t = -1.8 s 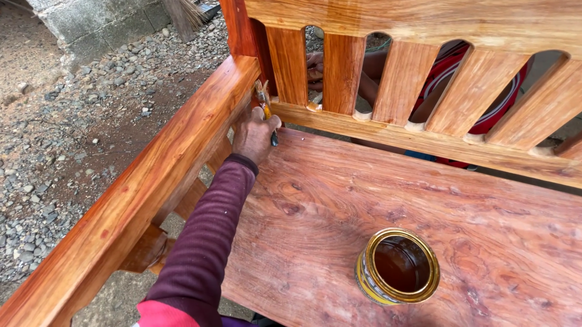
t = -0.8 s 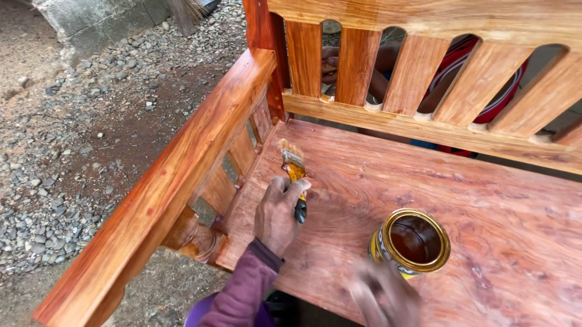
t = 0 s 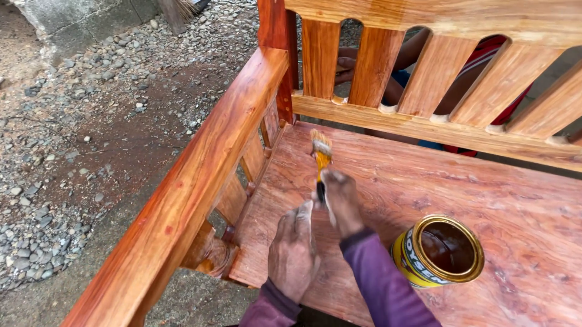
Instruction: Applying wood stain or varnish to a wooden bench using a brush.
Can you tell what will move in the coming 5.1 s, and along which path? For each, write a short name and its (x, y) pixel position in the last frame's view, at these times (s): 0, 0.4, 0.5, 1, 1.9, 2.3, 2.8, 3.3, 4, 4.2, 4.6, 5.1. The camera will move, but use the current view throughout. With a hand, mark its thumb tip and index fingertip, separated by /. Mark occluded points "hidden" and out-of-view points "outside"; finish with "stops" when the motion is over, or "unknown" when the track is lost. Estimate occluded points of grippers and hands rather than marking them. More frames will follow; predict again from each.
paintbrush with yellow handle: (322, 159) (315, 130) (313, 127) (307, 125) (312, 128) (306, 131) (294, 128) (265, 210) (305, 132) (293, 143) (274, 216) (304, 133)
left hand: (307, 238)/(303, 205) (299, 237)/(300, 218) (299, 236)/(299, 220) (303, 234)/(301, 220) (307, 236)/(307, 223) (308, 235)/(307, 224) (309, 238)/(308, 227) (314, 251)/(314, 239) (322, 262)/(321, 248) (321, 261)/(320, 246) stops
right hand: (324, 172)/(316, 177) (320, 136)/(317, 143) (317, 132)/(318, 138) (312, 135)/(318, 130) (316, 133)/(315, 137) (309, 137)/(310, 141) (302, 132)/(301, 133) (279, 214)/(279, 206) (313, 142)/(313, 140) (302, 148)/(303, 149) (287, 207)/(287, 210) (312, 137)/(311, 142)

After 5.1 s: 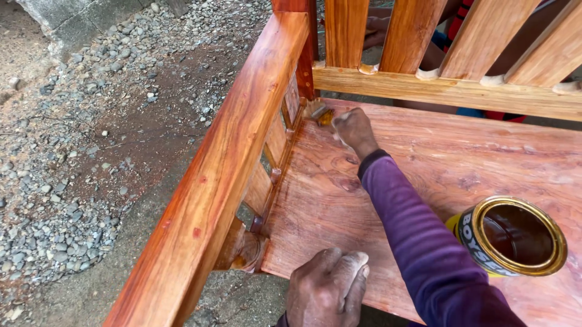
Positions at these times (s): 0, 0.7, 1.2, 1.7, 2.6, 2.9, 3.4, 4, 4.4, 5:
paintbrush with yellow handle: (325, 117) (322, 110) (315, 111) (322, 120) (305, 115) (308, 121) (309, 127) (310, 101) (309, 94) (306, 118)
right hand: (334, 121)/(334, 127) (332, 108)/(335, 115) (327, 109)/(332, 112) (323, 115)/(333, 122) (317, 115)/(322, 113) (317, 119)/(320, 122) (321, 123)/(320, 125) (323, 103)/(322, 105) (324, 100)/(324, 101) (320, 114)/(320, 116)

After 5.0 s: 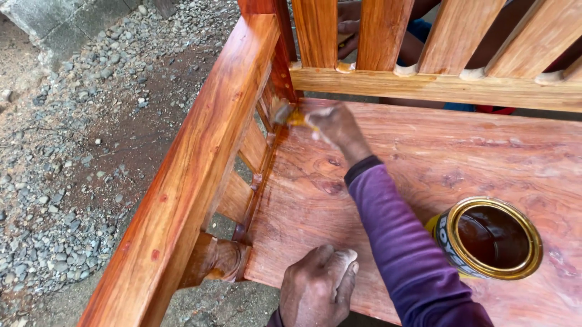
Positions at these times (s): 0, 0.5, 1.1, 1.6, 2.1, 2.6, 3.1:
paintbrush with yellow handle: (296, 118) (293, 132) (287, 112) (291, 112) (288, 113) (295, 90) (337, 154)
left hand: (354, 266)/(352, 251) (354, 265)/(353, 252) (354, 267)/(353, 255) (354, 274)/(353, 261) (353, 275)/(352, 261) (351, 274)/(350, 262) (337, 254)/(334, 242)
right hand: (310, 114)/(310, 115) (304, 126)/(305, 128) (304, 116)/(303, 116) (306, 118)/(305, 117) (307, 121)/(306, 119) (311, 96)/(309, 94) (364, 177)/(359, 162)

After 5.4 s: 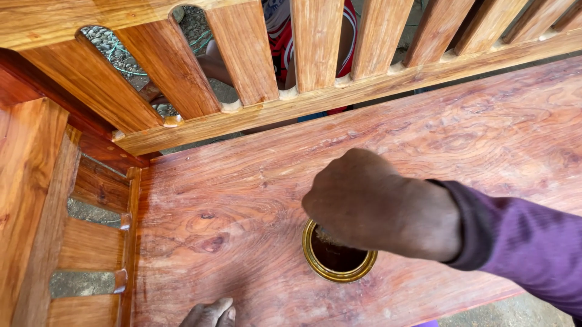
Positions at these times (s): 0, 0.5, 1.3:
paintbrush with yellow handle: (329, 234) (355, 207) (345, 206)
open yellow varnish can: (339, 250) (339, 250) (321, 233)
right hand: (338, 221)/(345, 214) (381, 202)/(395, 194) (370, 209)/(386, 210)

